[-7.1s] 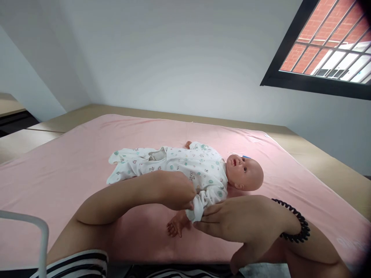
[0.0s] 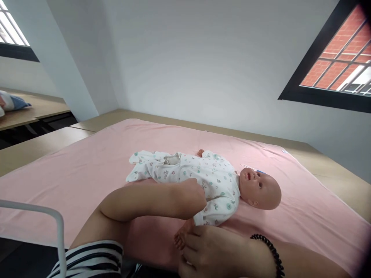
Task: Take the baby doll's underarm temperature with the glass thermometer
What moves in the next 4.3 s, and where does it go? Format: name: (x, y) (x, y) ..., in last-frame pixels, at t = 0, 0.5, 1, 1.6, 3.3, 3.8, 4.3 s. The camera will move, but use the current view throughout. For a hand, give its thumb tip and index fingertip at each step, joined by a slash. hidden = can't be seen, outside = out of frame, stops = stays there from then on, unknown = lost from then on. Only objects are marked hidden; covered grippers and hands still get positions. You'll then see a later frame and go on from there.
glass thermometer with blue end: (254, 169) (254, 169) (254, 169) (254, 169) hidden hidden (248, 161)
right hand: (187, 260)/(185, 260) (179, 252)/(180, 251) (181, 242)/(180, 243) (270, 147)/(267, 143) unknown

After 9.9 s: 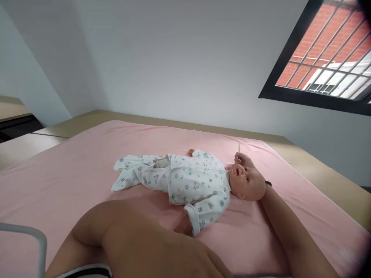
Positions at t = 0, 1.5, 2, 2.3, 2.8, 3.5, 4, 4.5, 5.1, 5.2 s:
glass thermometer with blue end: (239, 151) (296, 123) (265, 115) (274, 109) (282, 114) (282, 114) (281, 116) (274, 115) (262, 113) (266, 108)
left hand: outside (270, 128)/(286, 81) (232, 119)/(233, 106) (240, 121)/(241, 104) (243, 107)/(239, 104) (247, 121)/(254, 99) (248, 117)/(250, 107) (245, 119)/(250, 104) (233, 114)/(239, 101) (229, 108)/(230, 93)
right hand: (236, 154)/(242, 161) (293, 130)/(277, 143) (275, 126)/(275, 110) (289, 117)/(297, 104) (300, 113)/(296, 116) (295, 113)/(293, 118) (302, 109)/(286, 124) (290, 111)/(282, 119) (266, 121)/(267, 111) (273, 116)/(274, 110)

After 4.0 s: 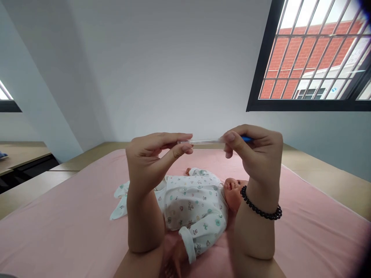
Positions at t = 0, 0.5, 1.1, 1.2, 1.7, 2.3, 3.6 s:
glass thermometer with blue end: (213, 141) (209, 140) (205, 139) (209, 134) (214, 129) (211, 142) (218, 137)
left hand: (191, 144)/(191, 137) (190, 145)/(189, 136) (185, 142)/(184, 134) (180, 139)/(177, 130) (73, 143)/(95, 144) (96, 137)/(112, 144) (112, 137)/(128, 146)
right hand: (224, 134)/(223, 144) (219, 136)/(219, 141) (212, 143)/(210, 136) (216, 139)/(215, 134) (226, 135)/(225, 135) (223, 144)/(219, 143) (227, 134)/(219, 135)

